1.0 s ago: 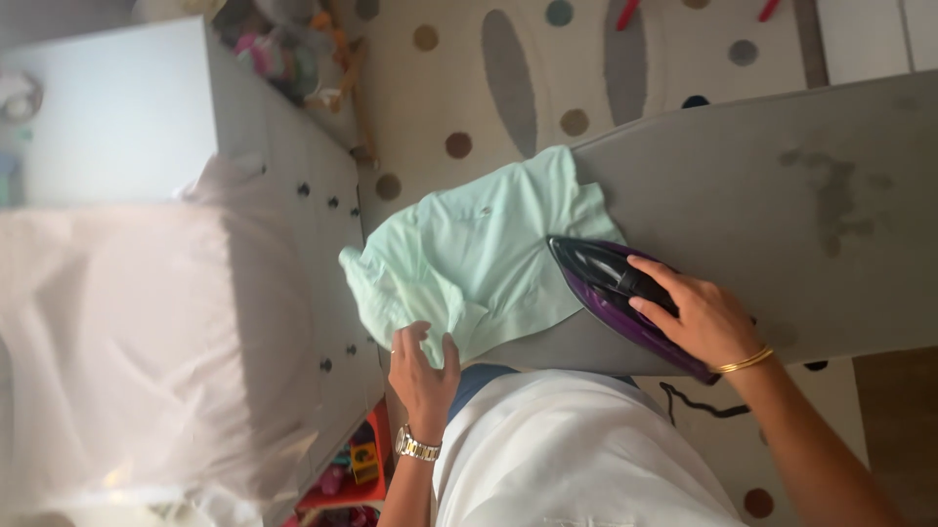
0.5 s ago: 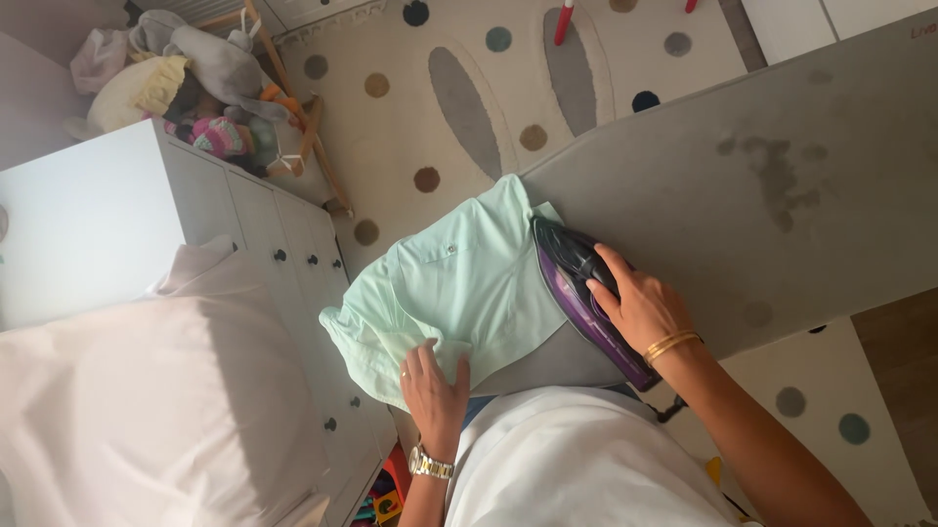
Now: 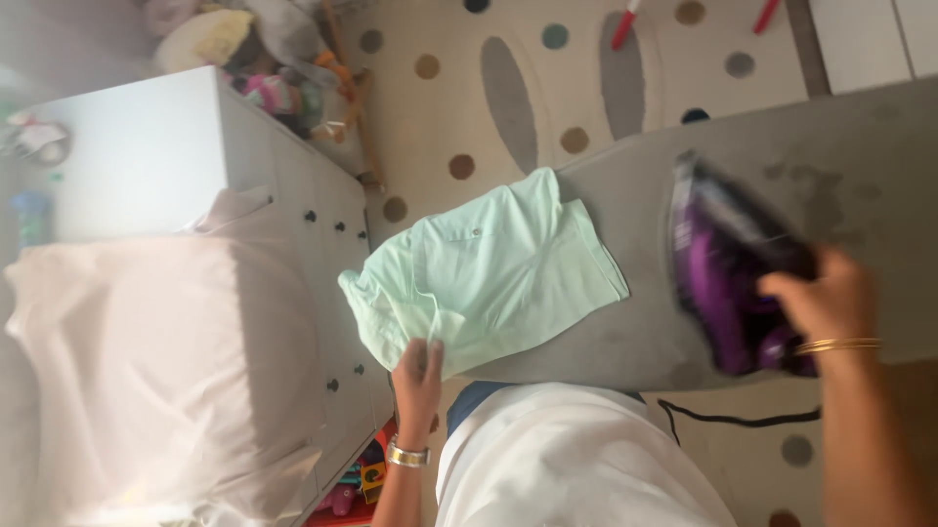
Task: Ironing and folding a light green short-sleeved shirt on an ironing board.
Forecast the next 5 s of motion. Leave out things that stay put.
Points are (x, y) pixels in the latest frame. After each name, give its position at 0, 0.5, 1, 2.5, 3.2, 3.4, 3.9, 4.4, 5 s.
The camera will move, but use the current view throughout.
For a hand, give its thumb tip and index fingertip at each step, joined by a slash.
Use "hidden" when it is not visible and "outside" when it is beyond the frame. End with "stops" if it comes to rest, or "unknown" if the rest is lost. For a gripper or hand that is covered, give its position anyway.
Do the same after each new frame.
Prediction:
light green shirt: (481, 275) (400, 176) (393, 15) (502, 77) (543, 227) (546, 228) (554, 238) stops
purple and black steam iron: (737, 271) (843, 216) (884, 208) (884, 208) (884, 208) (884, 208) (884, 208) (914, 212) (703, 347)
left hand: (437, 344)/(433, 360) (296, 91)/(306, 72) outside (360, 193)/(363, 185) (469, 319)/(461, 323) (474, 315)/(465, 318) (598, 357)/(601, 300) (505, 327)/(492, 300) (477, 326)/(468, 328)
right hand: (771, 284)/(789, 266) (854, 245)/(876, 222) (598, 83)/(602, 56) (680, 79)/(679, 63) (662, 287)/(675, 285) (659, 282)/(675, 279) (672, 285)/(691, 280) (843, 251)/(878, 245) (695, 336)/(702, 339)

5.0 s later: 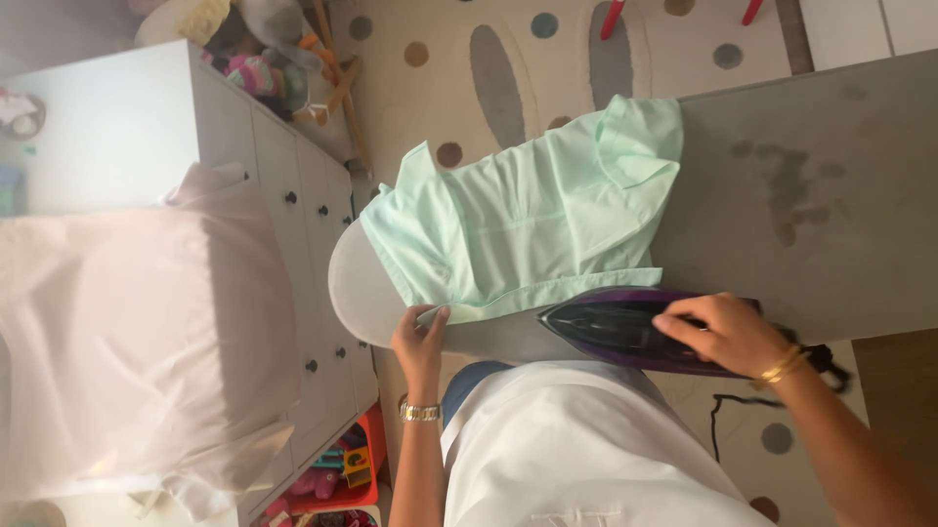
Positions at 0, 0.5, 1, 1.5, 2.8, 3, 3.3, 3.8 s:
purple and black steam iron: (652, 328) (602, 311) (543, 318) (482, 324) (745, 325) (794, 282) (874, 181) (866, 215)
left hand: (445, 310)/(438, 312) (434, 305)/(422, 313) (427, 305)/(414, 318) (393, 302)/(391, 313) (418, 320)/(402, 330) (460, 336)/(462, 348) (519, 331)/(530, 336) (518, 317)/(526, 305)
right hand: (654, 318)/(664, 322) (595, 306)/(612, 309) (540, 308)/(567, 320) (480, 317)/(510, 328) (738, 304)/(744, 334) (838, 249)/(818, 309) (917, 216)/(869, 233) (902, 273)/(894, 261)

